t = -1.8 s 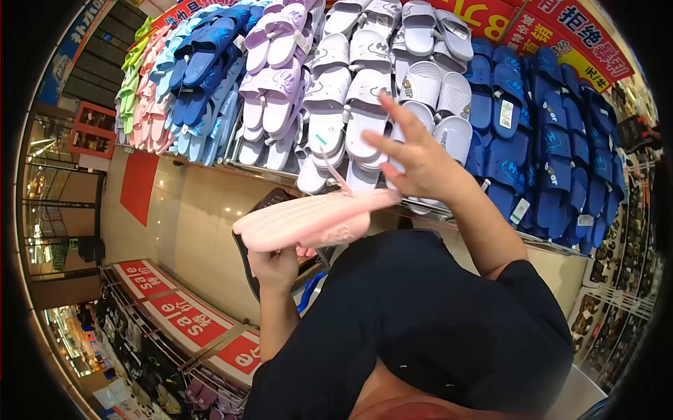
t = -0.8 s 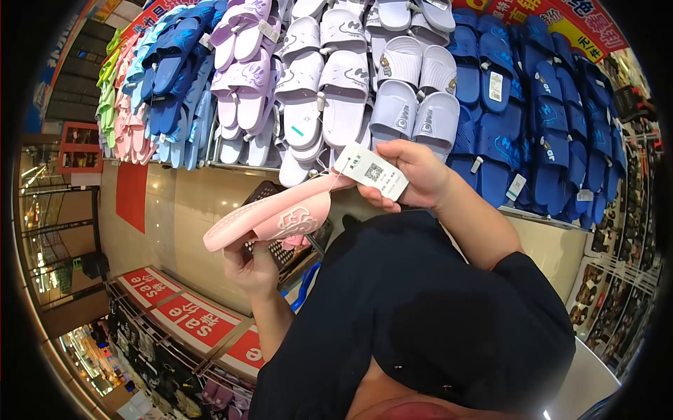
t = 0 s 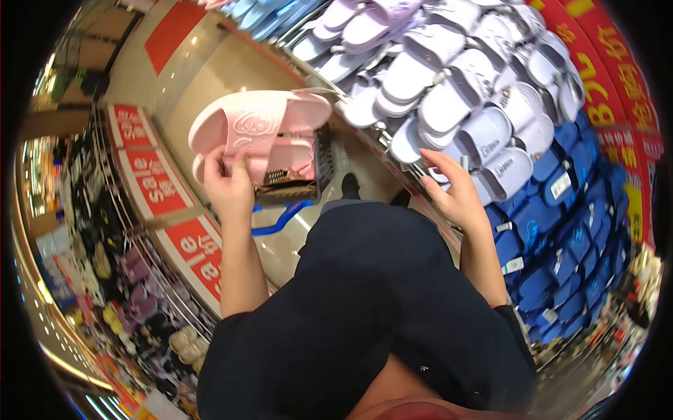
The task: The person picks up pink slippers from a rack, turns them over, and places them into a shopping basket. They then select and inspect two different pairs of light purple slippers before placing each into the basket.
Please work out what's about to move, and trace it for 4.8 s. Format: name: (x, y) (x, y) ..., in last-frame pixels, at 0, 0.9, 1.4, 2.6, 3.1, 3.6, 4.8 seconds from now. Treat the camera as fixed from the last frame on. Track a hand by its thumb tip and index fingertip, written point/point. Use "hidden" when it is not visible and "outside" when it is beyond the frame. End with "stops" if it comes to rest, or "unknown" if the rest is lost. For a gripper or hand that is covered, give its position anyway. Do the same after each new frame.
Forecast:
pair of pink slippers: (258, 134) (290, 153) (283, 140) stops
black shopping basket with blue handle: (292, 173) (292, 173) (283, 158) (285, 157) (286, 155) (282, 154) (274, 152)
left hand: (242, 153)/(232, 150) (281, 155)/(283, 152) (307, 177)/(308, 169) (268, 231)/(264, 228) (271, 229)/(264, 226) (275, 217)/(268, 214) (275, 206)/(271, 202)
right hand: (424, 180)/(424, 152) (404, 214)/(406, 197) (399, 223)/(401, 208) (436, 209)/(444, 204) (439, 202)/(446, 200) stops

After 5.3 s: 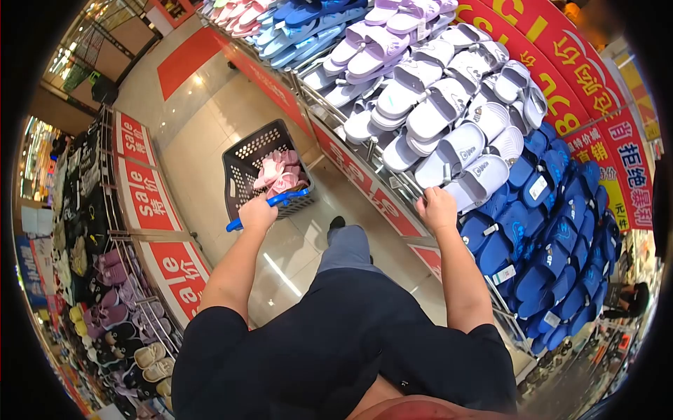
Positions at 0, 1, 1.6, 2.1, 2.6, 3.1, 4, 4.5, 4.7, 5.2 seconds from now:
black shopping basket with blue handle: (265, 173) (281, 174) (287, 175) (272, 166) (238, 157) (222, 148) (221, 95) (217, 81) (212, 81) (201, 83)
left hand: (271, 207)/(265, 204) (274, 205)/(268, 204) (273, 206)/(266, 203) (276, 205)/(269, 202) (271, 202)/(271, 190) (260, 180)/(260, 171) (230, 123)/(228, 124) (223, 109)/(219, 112) (221, 105)/(217, 108) (218, 98)/(219, 96)
right hand: (422, 199)/(428, 199) (425, 199)/(432, 201) (423, 201)/(430, 197) (424, 202)/(430, 198) (400, 196)/(405, 187) (264, 181)/(262, 167) (246, 124)/(231, 118) (238, 109)/(223, 105) (236, 105)/(222, 102) (220, 96)/(222, 93)

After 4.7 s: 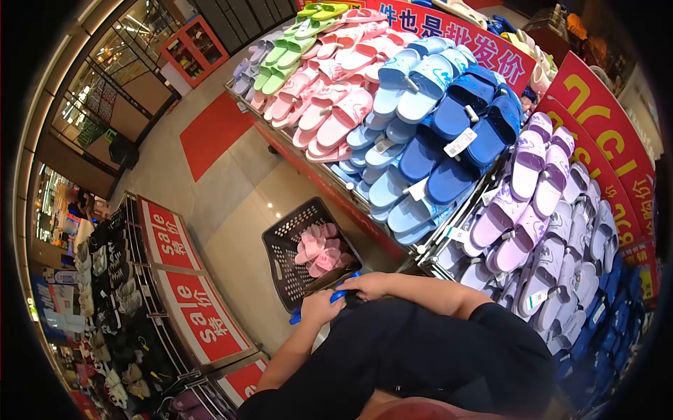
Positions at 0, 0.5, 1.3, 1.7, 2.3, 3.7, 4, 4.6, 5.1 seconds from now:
black shopping basket with blue handle: (310, 253) (267, 246) (216, 216) (200, 174) (193, 136) (199, 116) (213, 119) (200, 48) (200, 48)
left hand: (341, 298)/(333, 298) (331, 284)/(327, 276) (291, 247)/(288, 236) (260, 215)/(257, 207) (225, 185)/(222, 181) (184, 163)/(185, 158) (181, 163)/(185, 159) (248, 60)/(247, 54) (265, 47)/(264, 48)
right hand: (359, 294)/(337, 288) (333, 282)/(330, 271) (303, 235)/(302, 227) (266, 205)/(267, 198) (230, 178)/(234, 174) (239, 135)/(244, 136) (249, 99)/(253, 101) (259, 98)/(265, 100) (256, 101)/(262, 101)

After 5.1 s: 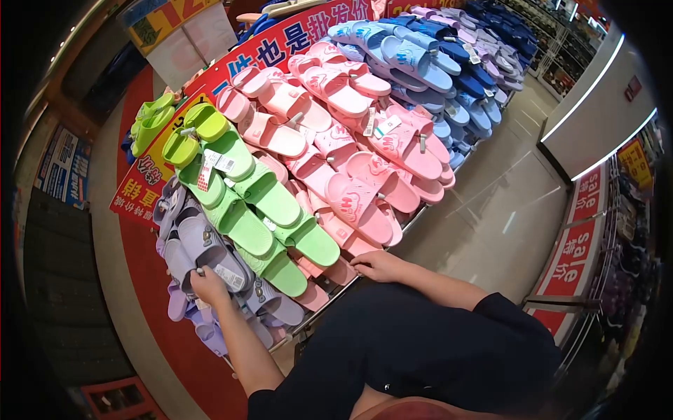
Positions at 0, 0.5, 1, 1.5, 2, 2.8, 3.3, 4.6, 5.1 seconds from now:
pair of light purple ribbed slippers with bear badge: (202, 255) (228, 288) (223, 277) (231, 277) (227, 286) (230, 309) (248, 391) (331, 392) (324, 373)
left hand: (203, 267)/(203, 273) (227, 303)/(233, 301) (228, 281)/(240, 291) (251, 280)/(256, 287) (242, 290)/(246, 298) (252, 311)/(248, 313) (268, 395)/(264, 393) (343, 392)/(337, 387) (334, 376)/(335, 376)
right hand: (358, 268)/(353, 264) (317, 301)/(296, 273) (304, 313)/(285, 293) (306, 288)/(278, 281) (292, 268)/(301, 287) (311, 300)/(283, 282) (308, 314)/(304, 318) (321, 304)/(321, 303) (333, 295)/(331, 294)

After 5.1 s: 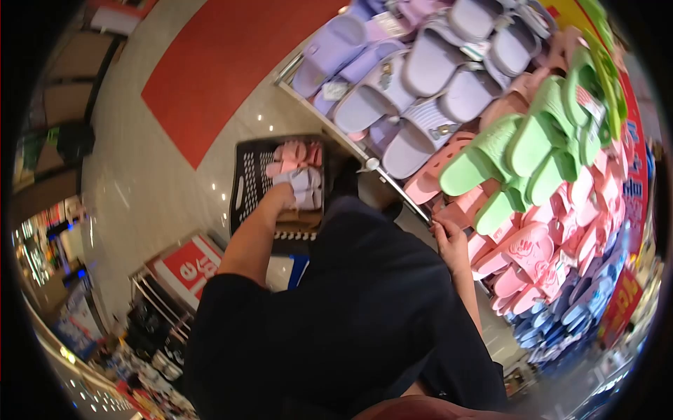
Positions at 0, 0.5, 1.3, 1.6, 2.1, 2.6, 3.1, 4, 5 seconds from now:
pair of light purple slippers with H bear outline print: (534, 19) (534, 19) (529, 15) (540, 17) (547, 30) (507, 44) (535, 61) (584, 174) (571, 160)
left hand: (294, 198)/(292, 197) (447, 101)/(450, 90) (523, 21)/(522, 0) (530, 23)/(526, 13) (514, 24)/(506, 13) (498, 58)/(477, 32) (525, 57)/(505, 52) (568, 193)/(565, 181) (560, 173)/(555, 164)
right hand: (437, 226)/(433, 220) (464, 250)/(460, 240) (448, 296)/(449, 287) (449, 292)/(450, 282) (474, 281)/(476, 271) (486, 262)/(483, 251) (485, 264)/(484, 253) (561, 264)/(567, 265) (567, 253)/(579, 234)

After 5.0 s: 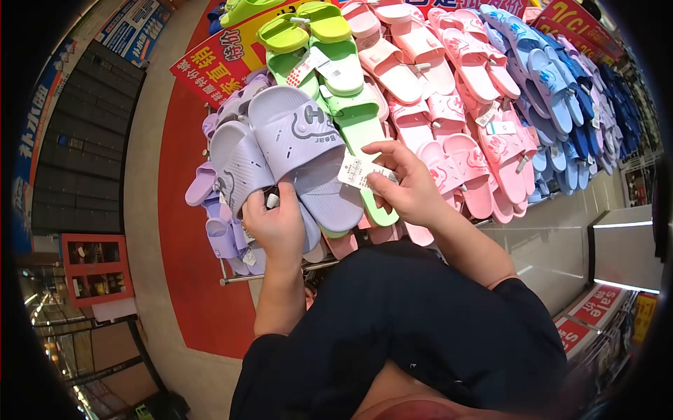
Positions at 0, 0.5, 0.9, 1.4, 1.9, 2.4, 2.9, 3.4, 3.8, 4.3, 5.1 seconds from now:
pair of light purple slippers with H bear outline print: (282, 163) (237, 227) (215, 345) (303, 337) (297, 322) (301, 303) (301, 303) hidden hidden hidden hidden
pair of light purple slippers with bear lettering: (248, 120) (248, 120) (248, 120) (248, 120) (248, 120) (248, 120) (248, 120) (251, 117) (231, 118) (282, 172) (266, 172)
left hand: (283, 183)/(277, 185) (238, 251)/(222, 245) (225, 349)/(225, 352) (305, 345)/(301, 343) (298, 330)/(295, 323) (276, 315)/(270, 311) (215, 223)/(205, 216) (254, 111)/(240, 118) (221, 125)/(220, 132) (256, 187)/(260, 180) (257, 193)/(264, 192)
right hand: (370, 180)/(364, 153) (348, 239)/(336, 231) (339, 253)/(330, 250) (332, 246)/(328, 244) (337, 245)/(333, 244) (341, 240)/(337, 237) (357, 228)/(352, 226) (401, 223)/(395, 219) (397, 221)/(390, 216) (325, 252)/(304, 203) (344, 236)/(338, 239)

